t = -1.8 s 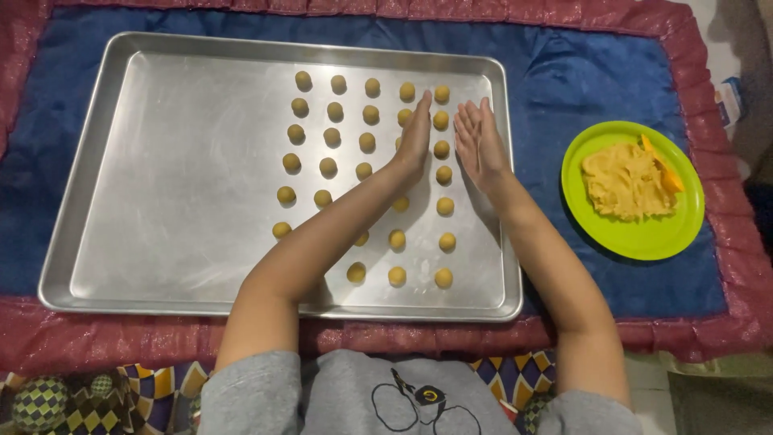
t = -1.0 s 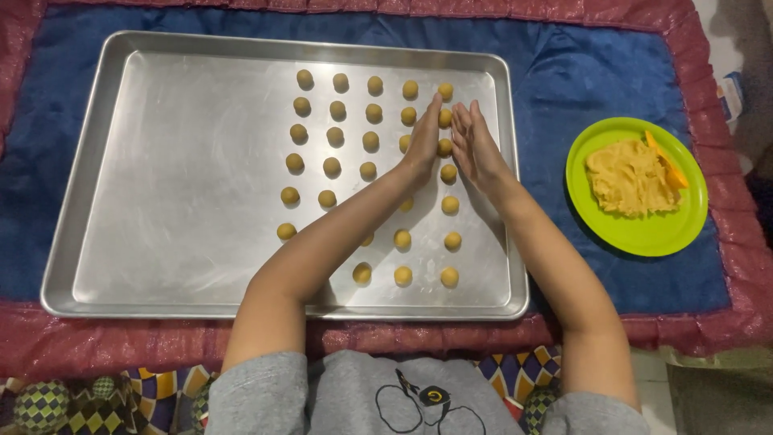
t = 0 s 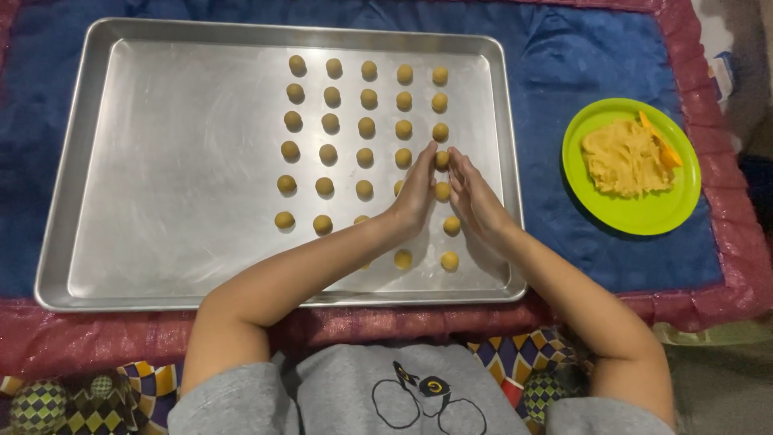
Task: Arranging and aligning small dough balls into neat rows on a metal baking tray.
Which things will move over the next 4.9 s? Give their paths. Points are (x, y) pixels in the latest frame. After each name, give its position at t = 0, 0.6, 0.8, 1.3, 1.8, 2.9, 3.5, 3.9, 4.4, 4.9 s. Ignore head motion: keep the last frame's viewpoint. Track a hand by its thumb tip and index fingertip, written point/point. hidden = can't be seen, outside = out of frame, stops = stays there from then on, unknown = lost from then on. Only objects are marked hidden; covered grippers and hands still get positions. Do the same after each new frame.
left hand: (431, 136)/(437, 144) (430, 133)/(433, 144) (419, 144)/(423, 146) (444, 207)/(448, 205) (433, 213)/(439, 209) (350, 167)/(383, 146) (446, 286)/(456, 262) (409, 212)/(419, 206) (403, 162)/(415, 187) (406, 152)/(423, 173)
right hand: (465, 152)/(452, 147) (471, 149)/(454, 146) (495, 165)/(476, 153) (481, 229)/(461, 205) (477, 234)/(458, 211) (455, 237)/(454, 211) (458, 197)/(449, 178) (456, 177)/(437, 170) (463, 181)/(433, 182) (475, 179)/(442, 173)

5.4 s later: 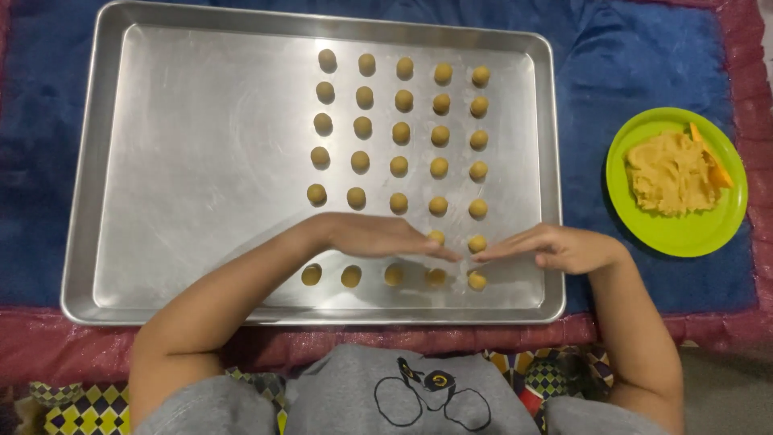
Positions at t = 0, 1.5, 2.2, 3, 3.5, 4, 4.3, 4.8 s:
metal baking tray: (320, 163) (320, 163) (320, 163) (320, 163) (320, 163) (320, 163) (301, 175) (299, 191)
left hand: (438, 238)/(455, 255) (438, 153)/(440, 173) (440, 111)/(445, 138) (440, 84)/(437, 113) (416, 92)/(427, 92) (300, 321)/(316, 344) (285, 324)/(306, 325) (211, 260)/(226, 269)
right hand: (537, 265)/(486, 261) (489, 182)/(462, 169) (487, 139)/(461, 136) (497, 97)/(471, 99) (547, 95)/(539, 80) (524, 78)/(514, 60) (463, 49)/(452, 28) (506, 109)/(497, 96)

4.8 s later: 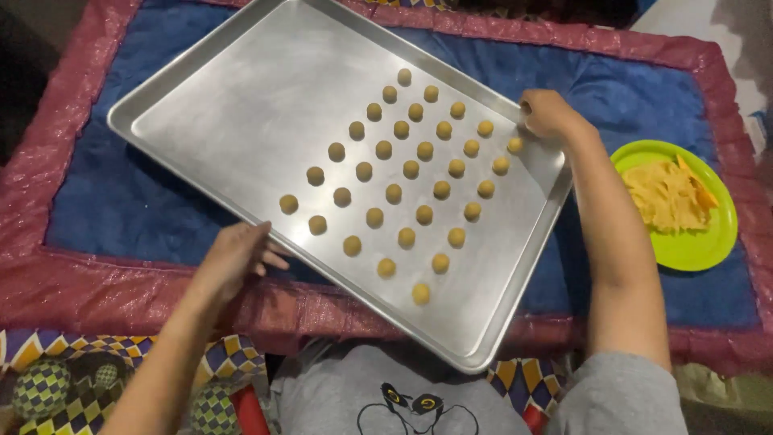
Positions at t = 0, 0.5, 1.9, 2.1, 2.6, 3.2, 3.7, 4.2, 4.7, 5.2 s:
metal baking tray: (353, 166) (435, 136) (488, 157) (488, 157) (488, 157) (488, 157) (488, 157) (491, 154) (512, 154) (513, 162)
green plate of dough: (670, 204) (670, 204) (670, 204) (670, 204) (670, 204) (670, 204) (670, 204) (694, 194) (711, 174) (427, 177)
left hand: (264, 226)/(275, 237) (302, 92)/(306, 99) (368, 103)/(378, 95) (367, 105)/(378, 89) (403, 116)/(421, 102) (390, 114)/(404, 82) (351, 103)/(361, 113) (362, 125)/(371, 110) (386, 131)/(390, 114) (330, 129)/(352, 136)
right hand: (532, 120)/(523, 110) (583, 226)/(580, 227) (445, 99)/(446, 109) (440, 101)/(437, 113) (512, 78)/(492, 85) (725, 247)/(684, 235) (676, 264)/(660, 261) (697, 244)/(707, 232) (737, 247)/(761, 226) (503, 207)/(500, 184)

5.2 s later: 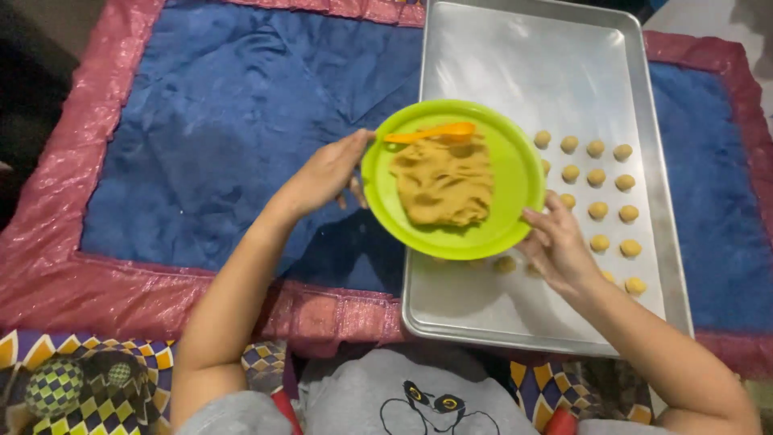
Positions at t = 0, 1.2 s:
metal baking tray: (540, 167) (524, 167)
green plate of dough: (453, 180) (318, 209)
left hand: (360, 131)/(378, 138) (253, 120)/(250, 131)
right hand: (529, 212)/(525, 188) (394, 158)/(408, 123)

